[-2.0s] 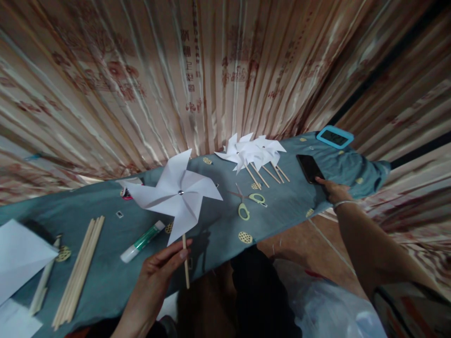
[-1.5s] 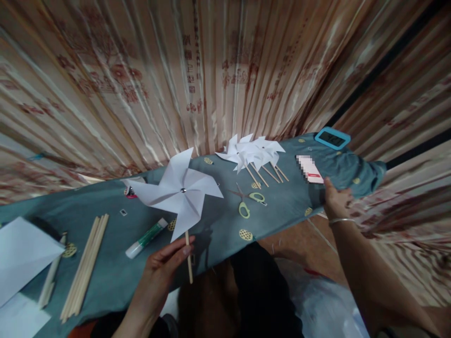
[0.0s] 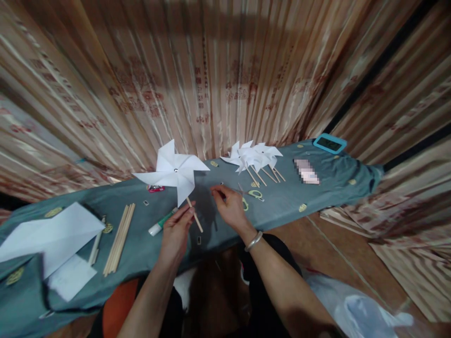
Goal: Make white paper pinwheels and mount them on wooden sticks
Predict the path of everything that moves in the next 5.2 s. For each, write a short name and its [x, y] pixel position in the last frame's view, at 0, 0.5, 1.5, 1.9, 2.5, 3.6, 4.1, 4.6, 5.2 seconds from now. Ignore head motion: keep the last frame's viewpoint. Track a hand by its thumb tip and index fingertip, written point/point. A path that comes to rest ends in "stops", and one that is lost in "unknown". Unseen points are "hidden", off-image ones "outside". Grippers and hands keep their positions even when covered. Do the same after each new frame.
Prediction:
white paper pinwheel on a wooden stick: [176, 173] [172, 164] [178, 177] [183, 178] [183, 176] [196, 179] [198, 181] [199, 182] [194, 179]
left hand: [197, 208]/[194, 204] [188, 197]/[186, 193] [188, 210]/[190, 207] [191, 209]/[195, 205] [190, 208]/[193, 205] [198, 215]/[198, 210] [201, 215]/[200, 212] [202, 217]/[202, 214] [197, 213]/[197, 210]
right hand: [215, 192]/[207, 191] [207, 197]/[200, 195] [204, 200]/[206, 199] [200, 202]/[203, 201] [195, 200]/[198, 199] [210, 188]/[209, 192] [212, 186]/[210, 193] [206, 192]/[209, 195] [205, 193]/[205, 198]

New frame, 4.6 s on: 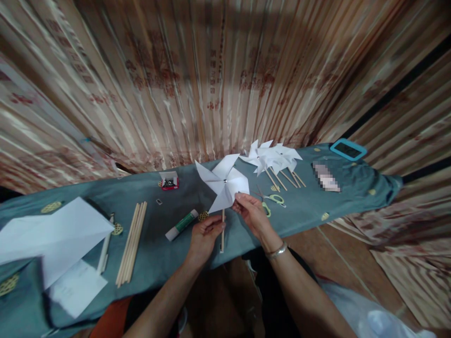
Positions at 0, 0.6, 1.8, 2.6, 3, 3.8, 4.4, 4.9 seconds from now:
right hand: [236, 195]/[235, 199] [236, 197]/[231, 201] [245, 190]/[243, 196] [241, 192]/[240, 199] [250, 186]/[246, 196] [238, 194]/[236, 200] [236, 198]/[231, 207] [261, 183]/[260, 183]

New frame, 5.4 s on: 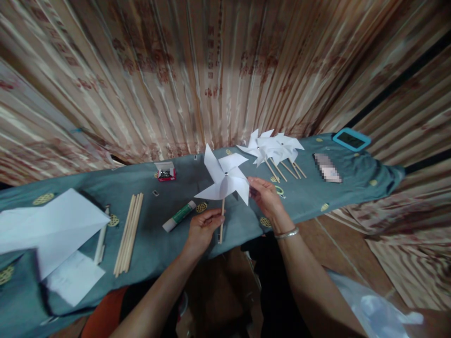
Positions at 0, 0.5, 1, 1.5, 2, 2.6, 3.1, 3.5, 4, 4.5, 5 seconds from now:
right hand: [248, 179]/[248, 182] [243, 184]/[243, 187] [240, 187]/[239, 189] [234, 192]/[235, 192] [227, 196]/[228, 197] [260, 175]/[261, 175] [251, 172]/[247, 173] [248, 175]/[244, 175] [243, 178]/[243, 183] [239, 181]/[240, 184] [239, 181]/[240, 184]

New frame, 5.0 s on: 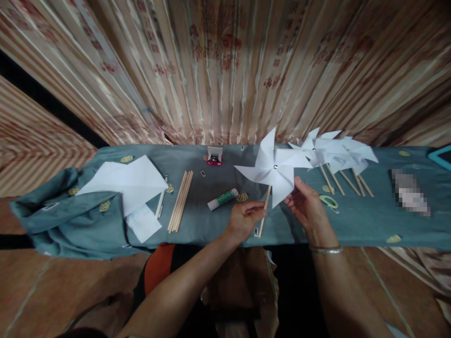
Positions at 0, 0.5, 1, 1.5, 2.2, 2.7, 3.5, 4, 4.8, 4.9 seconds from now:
white paper pinwheel on a wooden stick: [274, 170] [275, 167] [275, 167] [276, 167] [267, 162] [274, 168] stops
left hand: [271, 212]/[268, 206] [270, 211]/[265, 205] [270, 209]/[267, 204] [270, 209]/[267, 203] [265, 204]/[260, 198] [266, 210]/[264, 204] stops
right hand: [293, 178]/[293, 183] [288, 182]/[286, 183] [283, 184]/[281, 186] [281, 185]/[277, 189] [303, 183]/[292, 189] [316, 177]/[312, 179] [298, 183]/[295, 185] [288, 185]/[283, 187] [276, 188]/[273, 195] [274, 188]/[271, 195]

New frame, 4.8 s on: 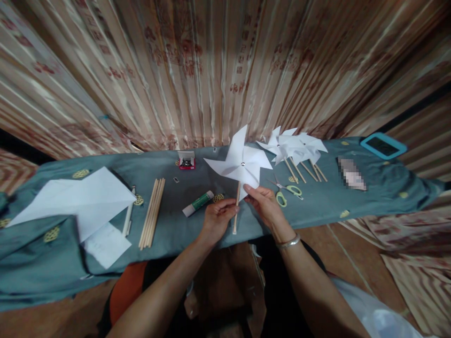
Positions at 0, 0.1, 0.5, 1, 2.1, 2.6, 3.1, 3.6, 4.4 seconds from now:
white paper pinwheel on a wooden stick: [242, 167] [244, 167] [236, 161] [222, 151] [263, 142] [264, 144] [260, 150] stops
left hand: [240, 208]/[239, 203] [240, 208]/[240, 203] [236, 202]/[235, 196] [229, 194]/[225, 189] [234, 201]/[232, 193] [236, 201]/[233, 194] [236, 202]/[233, 194] [236, 202]/[233, 195] [230, 201]/[230, 206]
right hand: [245, 187]/[245, 193] [244, 186]/[243, 193] [237, 193]/[234, 196] [220, 209]/[224, 214] [272, 177]/[276, 178] [274, 175]/[279, 174] [275, 174]/[281, 173] [275, 175]/[281, 174] [235, 188]/[237, 192]

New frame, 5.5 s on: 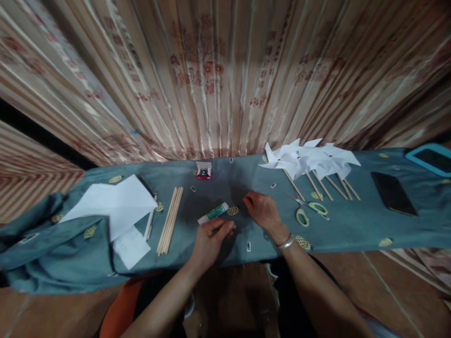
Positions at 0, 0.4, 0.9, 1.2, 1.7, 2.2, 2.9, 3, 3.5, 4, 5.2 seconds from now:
creased white paper sheet: [114, 202] [114, 202] [114, 202] [114, 202] [114, 202] [114, 202] [114, 202] [114, 202] [113, 201] [115, 199] [144, 195]
left hand: [234, 223]/[236, 230] [206, 214]/[210, 213] [182, 218]/[184, 209] [177, 217]/[180, 210] [177, 216]/[181, 212] [160, 210]/[161, 202] [145, 215]/[146, 207] [144, 213]/[146, 208] [138, 210]/[140, 208] [140, 206]/[143, 205] [173, 203]/[177, 202]
right hand: [245, 199]/[246, 202] [242, 198]/[243, 203] [241, 198]/[242, 201] [241, 198]/[241, 201] [241, 198]/[241, 201] [241, 197]/[241, 202] [240, 198]/[241, 202] [240, 198]/[241, 202] [240, 198]/[240, 202] [241, 198]/[240, 201] [204, 208]/[200, 199]

